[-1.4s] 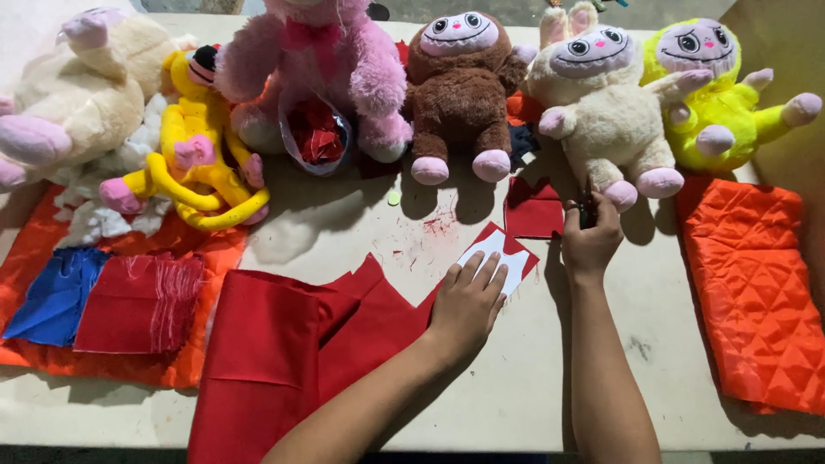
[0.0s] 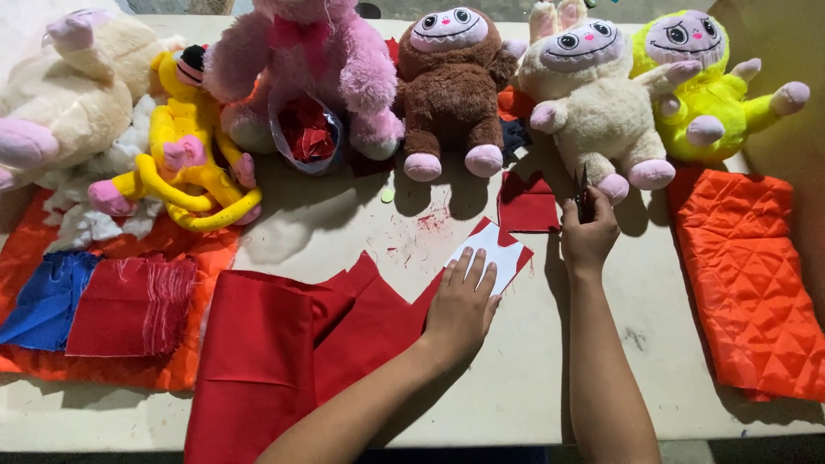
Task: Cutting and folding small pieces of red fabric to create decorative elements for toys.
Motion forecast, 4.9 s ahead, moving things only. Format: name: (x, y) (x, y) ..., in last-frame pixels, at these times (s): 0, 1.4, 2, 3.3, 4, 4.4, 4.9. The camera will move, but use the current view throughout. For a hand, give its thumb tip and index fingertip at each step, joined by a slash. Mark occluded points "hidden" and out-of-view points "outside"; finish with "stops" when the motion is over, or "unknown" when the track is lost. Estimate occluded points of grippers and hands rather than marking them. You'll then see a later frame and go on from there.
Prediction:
green thread snips: (584, 197) (566, 211) (567, 208) (558, 212) stops
small yellow-green chalk: (387, 195) (387, 195) (387, 195) (514, 232) (518, 275) (520, 271) (524, 255)
left hand: (499, 299)/(493, 270) (503, 292)/(493, 269) (497, 286)/(511, 260) (501, 279)/(503, 264) (498, 279)/(509, 261) stops
right hand: (575, 201)/(587, 189) (562, 217)/(584, 208) (573, 211)/(582, 213) (521, 235)/(520, 231) (525, 277)/(522, 273) (525, 272)/(525, 269) (531, 255)/(530, 252)

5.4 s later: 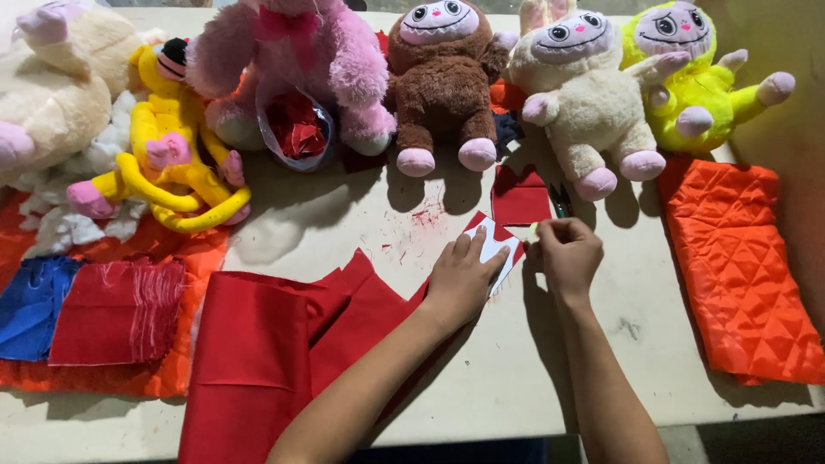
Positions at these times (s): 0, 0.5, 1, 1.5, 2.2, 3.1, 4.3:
small yellow-green chalk: (534, 228) hidden hidden hidden hidden (509, 218) hidden
left hand: (488, 275)/(504, 252) (489, 274)/(503, 252) (489, 275)/(498, 259) (489, 280)/(492, 268) (491, 273)/(500, 262) (490, 274)/(500, 261) (489, 279)/(491, 271)
right hand: (542, 227)/(541, 226) (539, 222)/(531, 218) (520, 237)/(517, 234) (521, 243)/(515, 245) (524, 230)/(514, 223) (518, 222)/(508, 211) (501, 222)/(503, 223)

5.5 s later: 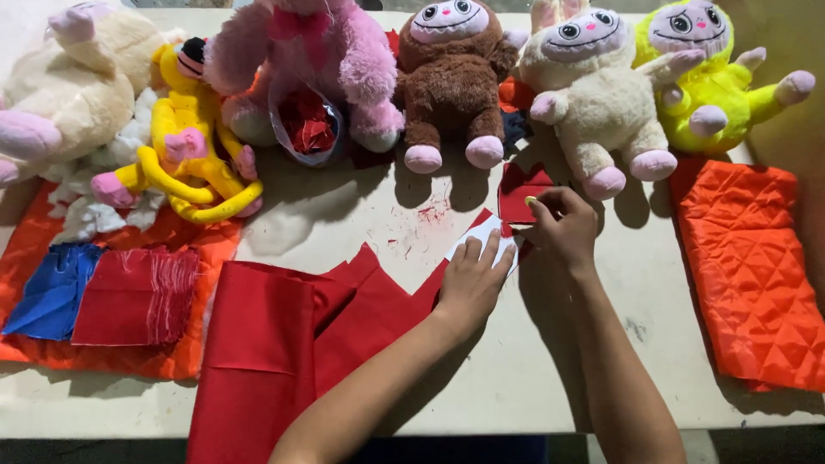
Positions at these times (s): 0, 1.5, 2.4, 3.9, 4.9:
white paper template: (487, 242) (468, 248) (466, 246) (476, 237) (477, 237)
left hand: (494, 276)/(509, 252) (491, 284)/(478, 287) (490, 285)/(484, 287) (495, 278)/(496, 273) (495, 278)/(490, 279)
right hand: (532, 203)/(538, 196) (469, 234)/(475, 234) (497, 216)/(494, 222) (510, 218)/(510, 217) (504, 231)/(501, 230)

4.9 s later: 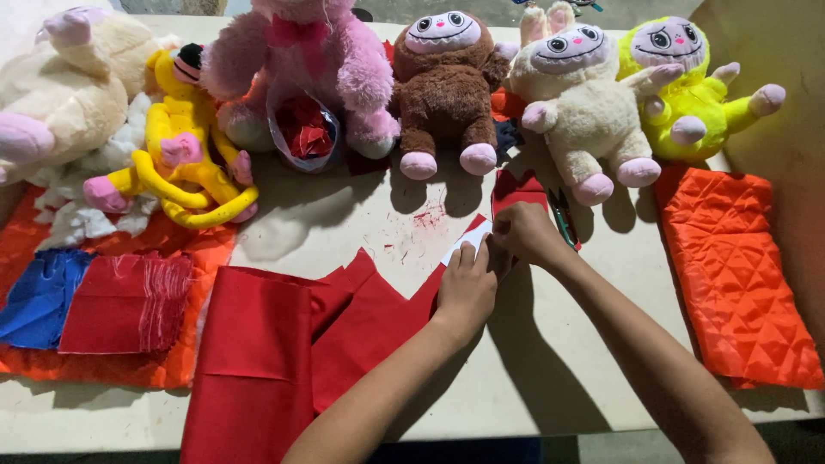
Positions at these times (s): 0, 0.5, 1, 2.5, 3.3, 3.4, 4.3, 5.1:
small yellow-green chalk: hidden hidden hidden hidden hidden hidden (483, 293) (552, 194)
white paper template: (470, 241) (473, 241) (485, 249) (488, 261) (504, 256) (503, 255) (485, 267) (498, 246)
left hand: (488, 282)/(483, 283) (486, 282)/(484, 276) (488, 280)/(502, 255) (469, 256)/(489, 262) (497, 260)/(502, 243) (506, 253)/(500, 235) (503, 261)/(497, 246) (498, 279)/(500, 253)
right hand: (496, 235)/(494, 235) (517, 239)/(522, 251) (545, 239)/(542, 242) (475, 287)/(477, 289) (445, 261)/(452, 275) (440, 257)/(448, 273) (497, 297)/(490, 307) (555, 194)/(560, 193)

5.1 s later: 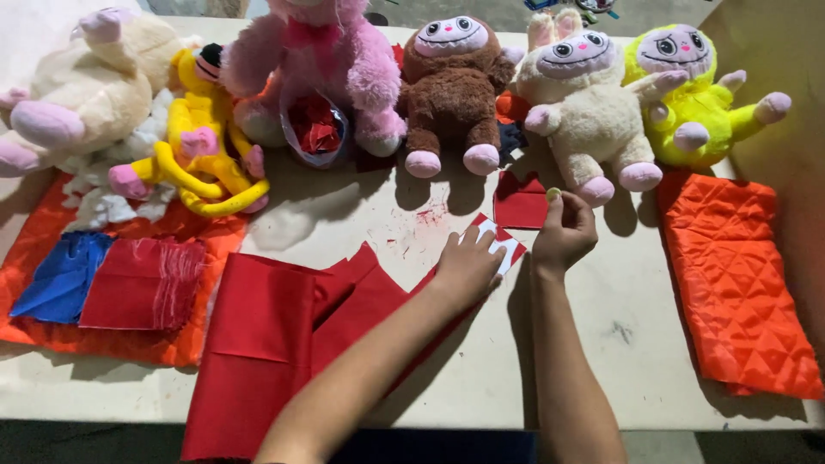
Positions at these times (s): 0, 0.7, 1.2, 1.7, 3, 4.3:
green thread snips: (564, 225) (564, 225) (564, 225) (564, 225) (572, 210) (575, 209)
small yellow-green chalk: (552, 195) (546, 196) (441, 234) hidden hidden (345, 203)
white paper template: (499, 245) (472, 242) (433, 236) (348, 199) (350, 188) (345, 191)
left hand: (498, 277)/(500, 252) (465, 246)/(454, 196) (439, 239)/(429, 219) (349, 195)/(335, 184) (375, 207)/(345, 188) (476, 245)/(459, 240)
right hand: (555, 195)/(559, 194) (550, 200)/(556, 197) (446, 231)/(451, 228) (505, 206)/(505, 202) (573, 222)/(576, 217) (573, 231)/(577, 215)

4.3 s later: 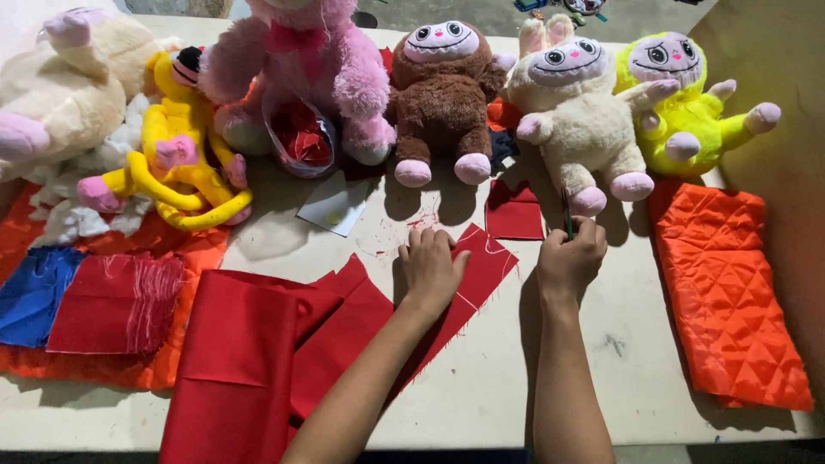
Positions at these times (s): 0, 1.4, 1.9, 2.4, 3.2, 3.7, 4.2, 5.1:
green thread snips: (569, 219) (465, 232) (433, 256) (451, 256) (473, 234) (469, 236) stops
large red fabric: (313, 342) (297, 329) (297, 319) (305, 326) stops
left hand: (469, 255)/(452, 250) (432, 228)/(422, 201) (424, 218)/(409, 191) (452, 245)/(434, 196) (459, 249)/(444, 202) stops
right hand: (566, 242)/(570, 225) (485, 223)/(449, 226) (442, 250)/(423, 260) (460, 236)/(443, 249) (482, 223)/(467, 241) (477, 221)/(461, 241) (469, 226)/(455, 244) (473, 219)/(460, 244)

